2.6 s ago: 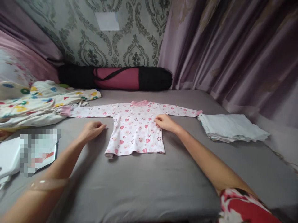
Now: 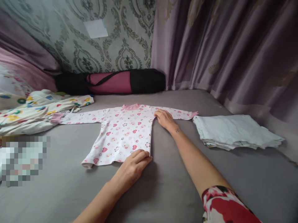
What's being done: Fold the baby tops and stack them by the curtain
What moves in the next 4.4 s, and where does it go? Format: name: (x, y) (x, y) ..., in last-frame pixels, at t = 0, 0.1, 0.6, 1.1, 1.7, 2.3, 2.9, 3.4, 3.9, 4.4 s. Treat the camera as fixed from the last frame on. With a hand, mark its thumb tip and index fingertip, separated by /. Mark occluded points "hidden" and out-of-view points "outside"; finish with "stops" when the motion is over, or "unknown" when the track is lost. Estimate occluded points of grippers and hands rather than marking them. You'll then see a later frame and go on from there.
left hand: (147, 163)/(154, 161) (148, 162)/(155, 160) (151, 161)/(155, 161) (152, 160)/(158, 158) (154, 162)/(161, 161) (156, 171)/(164, 164) (93, 171)/(89, 161) (89, 159)/(94, 155) (74, 163)/(83, 161) (95, 127)/(94, 132)
right hand: (159, 116)/(154, 117) (159, 116)/(154, 116) (159, 115)/(155, 117) (159, 115)/(155, 117) (159, 116)/(155, 117) (134, 131)/(137, 121) (134, 134)/(136, 124) (141, 159)/(139, 141) (140, 159)/(137, 146) unknown

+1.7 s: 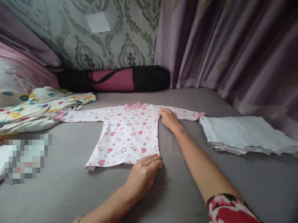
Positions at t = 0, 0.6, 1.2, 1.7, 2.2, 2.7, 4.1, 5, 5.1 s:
white baby top with pink hearts: (130, 133) (127, 131) (122, 135) (124, 133) (123, 133) (128, 133) (130, 132) (122, 134) (121, 133)
left hand: (158, 166)/(165, 165) (160, 176)/(169, 168) (94, 172)/(90, 162) (90, 160)/(95, 155) (74, 164)/(84, 162) (97, 127)/(96, 132) (104, 118)/(102, 118) (106, 171)/(107, 161) (105, 166)/(106, 162)
right hand: (163, 115)/(158, 117) (137, 131)/(140, 121) (137, 134)/(139, 124) (144, 161)/(142, 142) (143, 162)/(140, 147) unknown

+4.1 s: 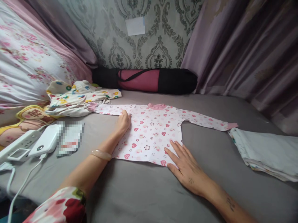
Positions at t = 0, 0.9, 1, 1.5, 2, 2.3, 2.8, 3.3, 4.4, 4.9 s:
left hand: (130, 115)/(127, 114) (136, 165)/(135, 156) (135, 160)/(134, 157) (135, 149)/(132, 153) (114, 152)/(116, 144) (108, 147)/(110, 140) (106, 150)/(112, 142) (108, 156)/(115, 155) (183, 150)/(180, 137) (158, 155)/(164, 155)
right hand: (169, 165)/(164, 149) (176, 155)/(175, 161) (175, 151)/(176, 157) (182, 167)/(173, 167) (180, 162)/(182, 163) (185, 155)/(183, 157) (188, 160)/(179, 158) (186, 155)/(186, 160) (184, 149)/(187, 155) (155, 138)/(157, 128)

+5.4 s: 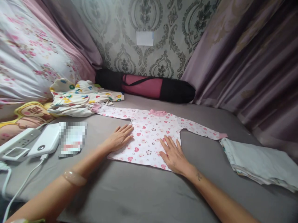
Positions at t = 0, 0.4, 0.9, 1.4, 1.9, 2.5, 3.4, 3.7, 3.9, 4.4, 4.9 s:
white baby top with pink hearts: (152, 138) (152, 138) (152, 138) (152, 138) (152, 138) (152, 138) (152, 138) (152, 138) (153, 136) (160, 135) (162, 136)
left hand: (133, 137)/(135, 129) (146, 128)/(145, 127) (154, 120)/(152, 114) (152, 114)/(150, 110) (150, 116)/(148, 110) (147, 117)/(145, 112) (179, 123)/(181, 123) (180, 124)/(181, 121) (181, 126)/(181, 120) (185, 127)/(181, 119) (186, 130)/(182, 119)
right hand: (161, 152)/(160, 140) (159, 146)/(159, 137) (158, 125)/(161, 119) (159, 116)/(163, 112) (160, 116)/(164, 111) (165, 119)/(168, 115) (202, 121)/(201, 122) unknown

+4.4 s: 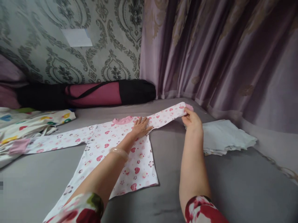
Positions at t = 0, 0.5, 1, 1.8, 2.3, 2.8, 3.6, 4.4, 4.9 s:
white baby top with pink hearts: (116, 154) (118, 154) (115, 156) (119, 155) (121, 154) (122, 154) (123, 152) (115, 156) (115, 156)
left hand: (153, 127)/(149, 119) (155, 129)/(150, 118) (143, 120)/(139, 115) (119, 126)/(117, 124) (109, 120)/(105, 120) (107, 123)/(105, 123) (103, 126)/(101, 124) (85, 148)/(86, 142) (95, 151)/(97, 141)
right hand: (183, 108)/(187, 106) (169, 101)/(170, 100) (163, 101)/(166, 101) (149, 108)/(149, 107) (150, 115)/(148, 112) (137, 125)/(141, 118) (138, 115)/(141, 113) (133, 123)/(139, 116) (108, 133)/(110, 125)

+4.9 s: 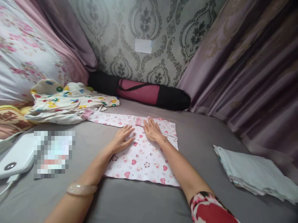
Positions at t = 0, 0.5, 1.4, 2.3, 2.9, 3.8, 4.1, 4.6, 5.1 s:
left hand: (133, 138)/(134, 130) (110, 122)/(111, 120) (93, 101)/(91, 99) (137, 95)/(135, 94) (129, 113)/(130, 110) (139, 121)/(139, 117) (140, 120)/(141, 115) (148, 125)/(147, 120) (145, 123)/(141, 118)
right hand: (145, 126)/(145, 121) (134, 127)/(137, 120) (129, 122)/(133, 118) (144, 115)/(142, 113) (168, 117)/(160, 118) (170, 126)/(170, 122) (171, 124)/(170, 119) (150, 128)/(150, 121) (152, 127)/(154, 120)

